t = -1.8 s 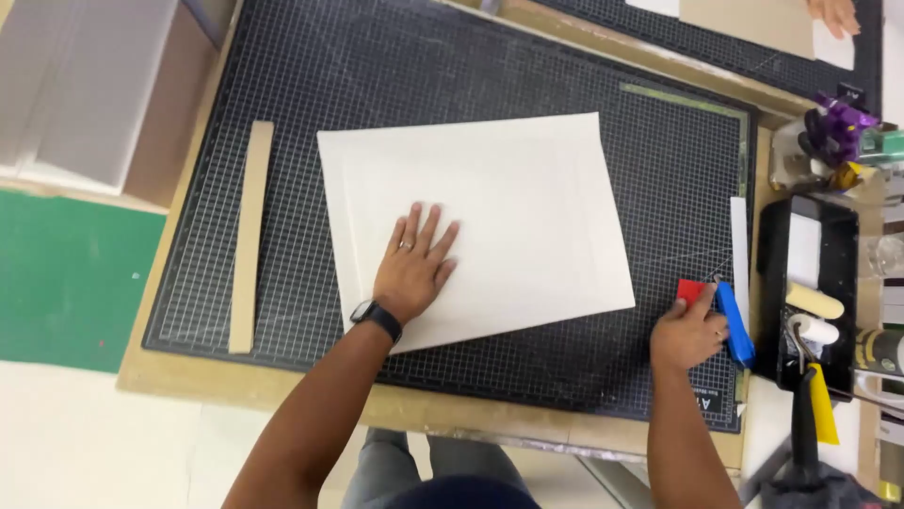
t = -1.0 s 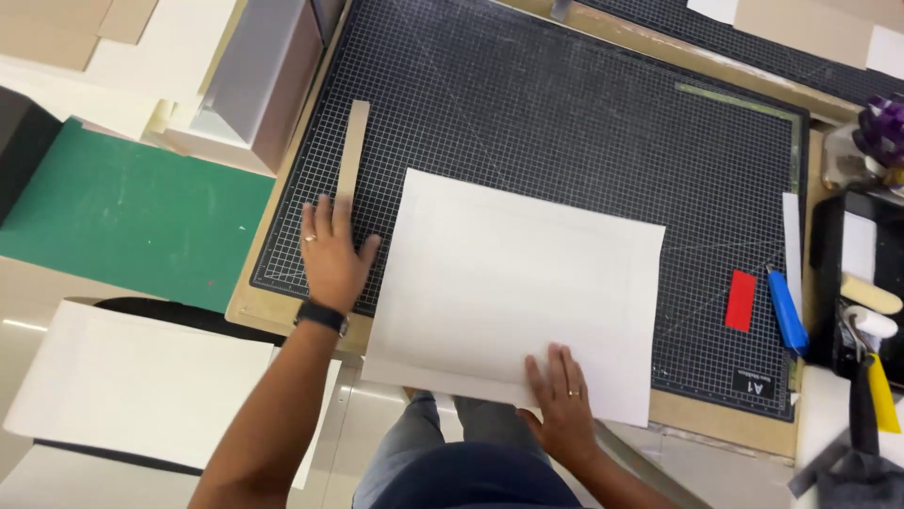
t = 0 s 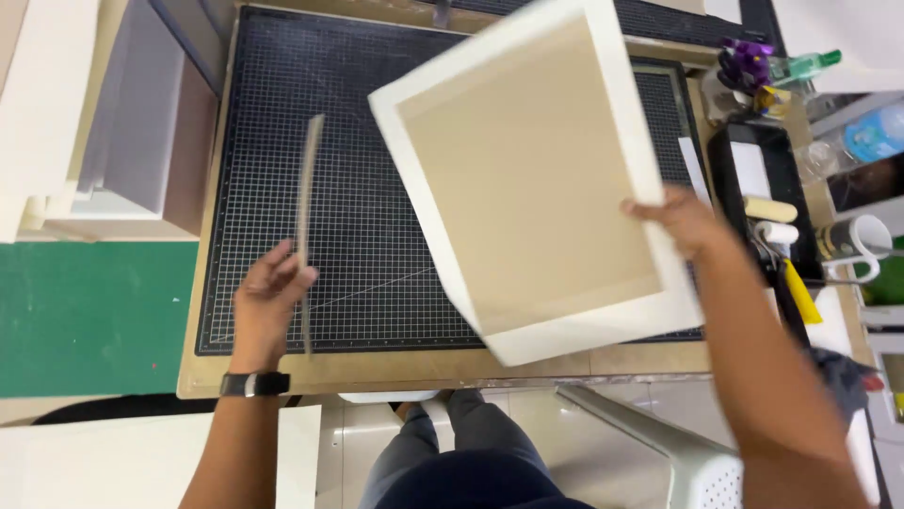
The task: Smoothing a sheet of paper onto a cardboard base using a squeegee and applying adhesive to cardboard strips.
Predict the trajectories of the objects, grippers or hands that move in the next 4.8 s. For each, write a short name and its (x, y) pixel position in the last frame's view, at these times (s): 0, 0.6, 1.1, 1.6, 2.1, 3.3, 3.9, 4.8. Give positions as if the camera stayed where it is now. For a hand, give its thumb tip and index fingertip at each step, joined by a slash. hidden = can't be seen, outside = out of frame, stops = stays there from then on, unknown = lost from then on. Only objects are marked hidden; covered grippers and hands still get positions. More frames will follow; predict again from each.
cardboard panel backed with white paper: (530, 184) (535, 210) (534, 201) stops
narrow cardboard strip: (304, 233) (490, 206) (546, 204) (564, 194) (550, 192) stops
small roller with yellow handle: (787, 263) (787, 263) (787, 263) (787, 263) (787, 263) (787, 263) (793, 263) (802, 193)
left hand: (314, 270)/(290, 245) (498, 224)/(489, 205) (554, 211)/(541, 200) (547, 206)/(533, 194) (535, 205)/(525, 172) (540, 222)/(543, 194) (523, 223)/(530, 195) (537, 221)/(539, 198)
right hand: (618, 212)/(623, 202) (615, 212)/(635, 196) (547, 229)/(552, 222) (564, 227)/(574, 219) (561, 231)/(571, 219) (559, 232)/(564, 214) (798, 283)/(806, 271) (809, 207)/(810, 190)

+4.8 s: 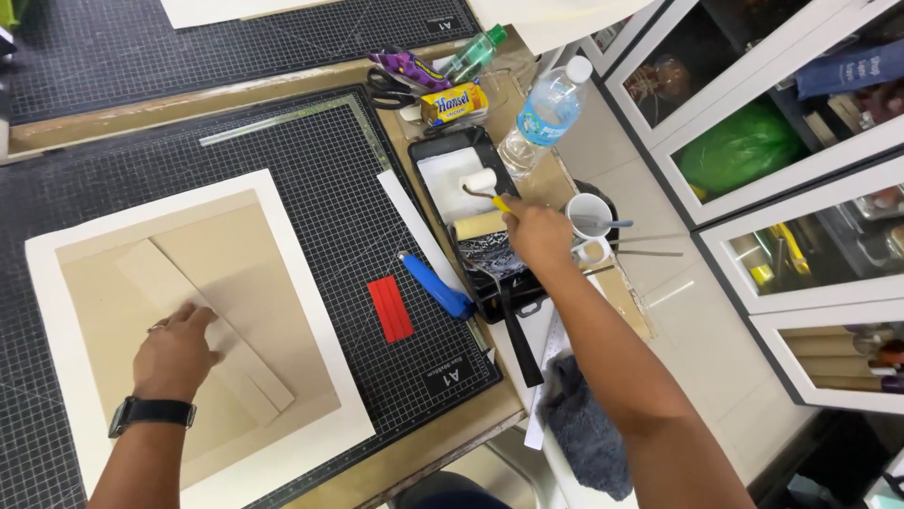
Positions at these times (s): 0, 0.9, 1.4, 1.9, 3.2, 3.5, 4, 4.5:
small roller with yellow handle: (499, 202) (543, 281) (532, 262) (541, 268) (146, 284) (187, 352) (142, 299) (118, 293)
left hand: (217, 352)/(213, 320) (215, 351)/(212, 316) (216, 351)/(212, 318) (218, 348)/(214, 317) (264, 393)/(250, 362) (259, 394)/(247, 363) (257, 395)/(246, 363) (263, 398)/(253, 367)
right hand: (508, 217)/(505, 196) (555, 293)/(549, 276) (541, 279)/(541, 257) (554, 284)/(548, 262) (159, 303)/(153, 284) (199, 370)/(201, 354) (150, 315)/(156, 298) (130, 309)/(131, 292)

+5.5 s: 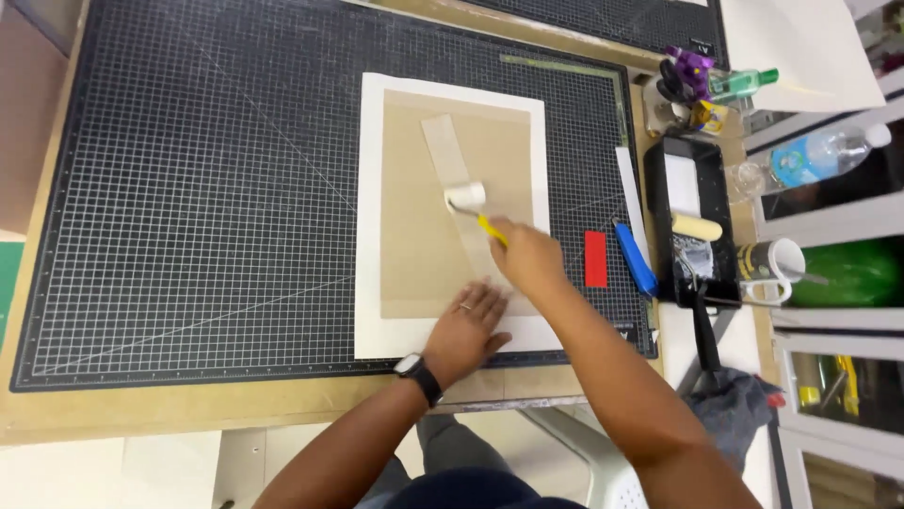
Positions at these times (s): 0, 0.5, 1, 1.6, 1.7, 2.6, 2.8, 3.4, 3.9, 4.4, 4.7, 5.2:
small roller with yellow handle: (483, 221) (502, 276) (515, 303) (520, 310) (515, 301) (519, 304) (522, 307) (457, 159) (451, 144) (523, 327) (621, 329) (714, 287)
left hand: (511, 337)/(506, 298) (455, 320)/(454, 293) (454, 318)/(453, 294) (455, 314)/(454, 293) (454, 316)/(454, 294) (453, 317)/(453, 294) (453, 317)/(453, 293) (452, 320)/(453, 296) (454, 319)/(452, 297) (452, 316)/(452, 295) (453, 307)/(452, 296) (493, 304)/(469, 278)
right hand: (494, 240)/(490, 225) (513, 301)/(507, 284) (532, 325)/(523, 307) (540, 327)/(528, 311) (535, 318)/(524, 302) (536, 325)/(527, 309) (542, 327)/(531, 311) (467, 178)/(466, 163) (461, 161)/(458, 147) (539, 349)/(528, 329) (646, 357)/(638, 333) (716, 306)/(726, 293)

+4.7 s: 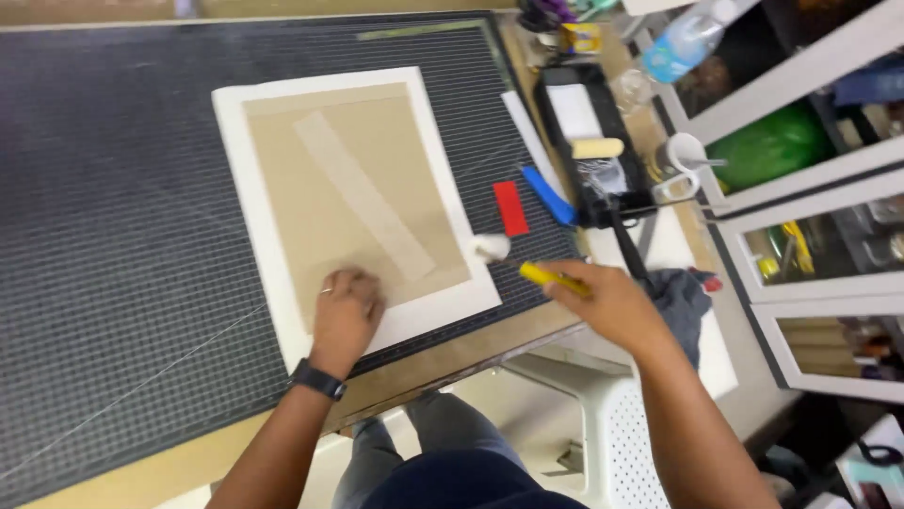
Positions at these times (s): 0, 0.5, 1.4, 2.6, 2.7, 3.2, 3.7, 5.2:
narrow cardboard strip: (373, 191) (373, 191) (371, 197) (335, 200) (331, 201) (371, 209) (464, 181) (447, 184)
small roller with yellow handle: (525, 270) (630, 200) stops
left hand: (380, 298)/(377, 288) (408, 284)/(382, 266) (395, 282)/(370, 270) (353, 274)/(307, 254) (356, 274)/(304, 252) (381, 304)/(335, 267) (484, 258)/(441, 222) (409, 126)/(414, 109)
right hand: (547, 290)/(540, 268) (635, 217)/(641, 202) (422, 271)/(423, 266) (365, 242)/(357, 257) (359, 239)/(352, 253) (368, 207)/(374, 198) (463, 164)/(468, 150) (438, 173)/(440, 145)

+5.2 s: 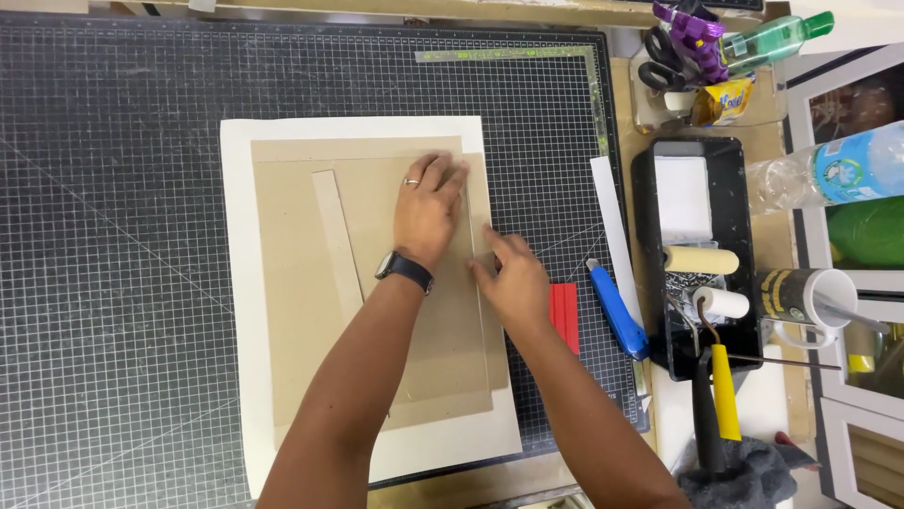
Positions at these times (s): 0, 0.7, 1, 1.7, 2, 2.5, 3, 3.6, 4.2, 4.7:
left hand: (454, 187)/(465, 168) (455, 189)/(464, 167) (457, 190)/(464, 168) (457, 189)/(464, 172) (469, 217)/(463, 171) (472, 239)/(464, 171) (482, 276)/(488, 239) (489, 328)/(488, 266) stops
right hand: (474, 266)/(486, 229) (471, 264)/(483, 228) (473, 266)/(482, 231) (473, 269)/(480, 235) (474, 271)/(481, 233) (492, 309)/(499, 270) (494, 335)/(501, 304) (499, 372)/(508, 336) (501, 372)/(510, 329) (509, 333)/(515, 303)

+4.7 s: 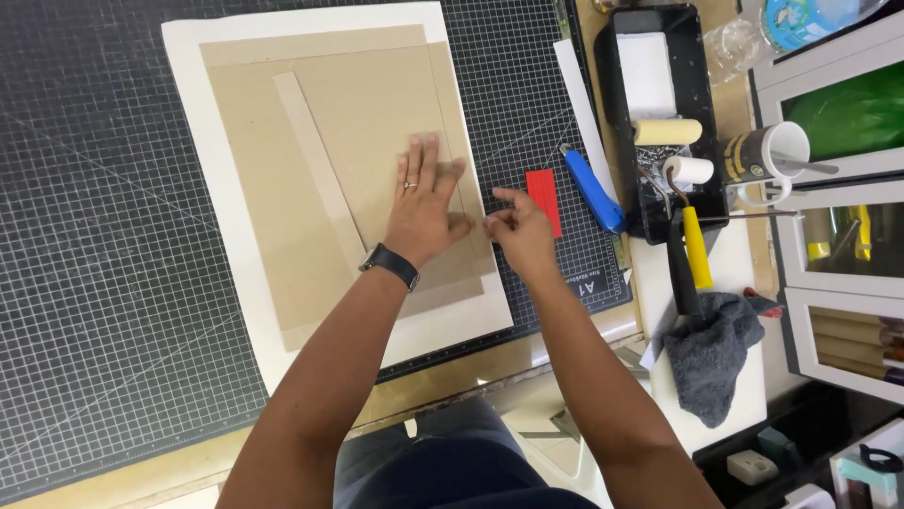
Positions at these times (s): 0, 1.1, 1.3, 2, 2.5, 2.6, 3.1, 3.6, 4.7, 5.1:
left hand: (472, 221)/(462, 162) (469, 224)/(466, 158) (467, 226)/(464, 160) (459, 175)/(456, 140) (453, 143)/(448, 111) (450, 138)/(446, 118) (453, 141)/(447, 117) (464, 146)/(438, 119) (478, 248)/(490, 247) (486, 289)/(494, 263)
right hand: (493, 222)/(495, 194) (473, 149)/(478, 125) (474, 153)/(477, 128) (450, 95)/(437, 90) (453, 64)/(452, 43) (451, 63)/(451, 41) (453, 60)/(457, 42) (444, 78)/(435, 64) (438, 75)/(427, 62) (441, 84)/(429, 59)

